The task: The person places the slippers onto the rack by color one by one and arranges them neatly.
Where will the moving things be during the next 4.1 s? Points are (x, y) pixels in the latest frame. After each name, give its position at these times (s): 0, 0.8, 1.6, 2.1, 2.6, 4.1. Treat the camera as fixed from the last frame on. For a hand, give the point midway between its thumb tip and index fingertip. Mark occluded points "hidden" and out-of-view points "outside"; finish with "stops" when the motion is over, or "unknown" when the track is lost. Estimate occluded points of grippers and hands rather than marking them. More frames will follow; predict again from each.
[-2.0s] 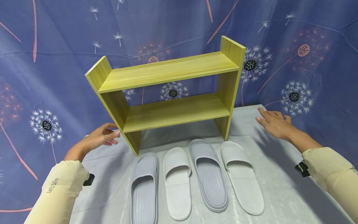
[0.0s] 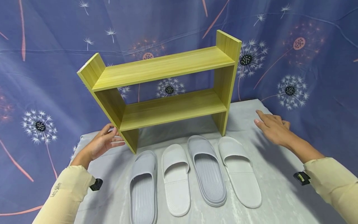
right hand: (261, 114) (264, 117) (263, 128) (259, 135) (257, 145) (257, 171)

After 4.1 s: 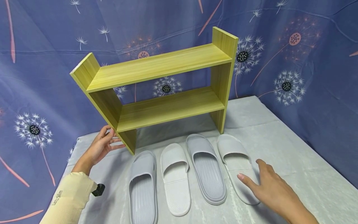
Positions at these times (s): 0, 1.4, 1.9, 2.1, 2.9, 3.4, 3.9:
white slipper: (239, 169) (239, 169) (238, 167) (238, 167) (238, 167) (239, 167) (238, 160)
right hand: (256, 169) (249, 186) (247, 187) (247, 189) (249, 189) (254, 187) (255, 180)

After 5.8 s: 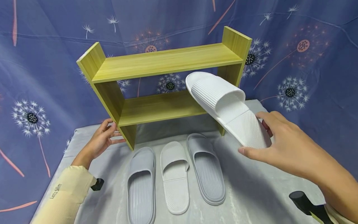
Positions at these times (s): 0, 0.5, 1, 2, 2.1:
white slipper: (230, 111) (229, 106) (229, 87) (212, 57) hidden
right hand: (252, 134) (253, 125) (258, 111) (232, 74) unknown

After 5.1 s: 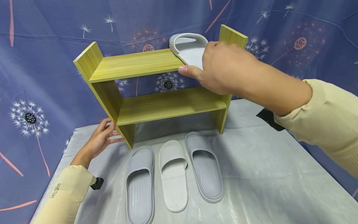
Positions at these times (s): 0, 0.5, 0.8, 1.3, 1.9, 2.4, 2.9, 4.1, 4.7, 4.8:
right hand: (202, 55) (199, 79) (201, 89) (201, 109) (198, 132) (193, 146) (189, 159) (180, 189) (176, 195) (176, 196)

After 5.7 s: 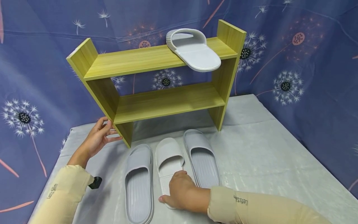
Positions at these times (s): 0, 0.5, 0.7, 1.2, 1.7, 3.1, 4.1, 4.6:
white slipper: (171, 173) (169, 169) (169, 167) (170, 164) (171, 163) (166, 156) (160, 110) (156, 82)
right hand: (173, 190) (177, 184) (179, 183) (182, 181) (185, 180) (190, 177) unknown

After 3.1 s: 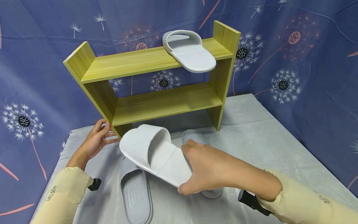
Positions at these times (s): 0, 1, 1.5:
white slipper: (160, 157) (153, 114) (148, 84)

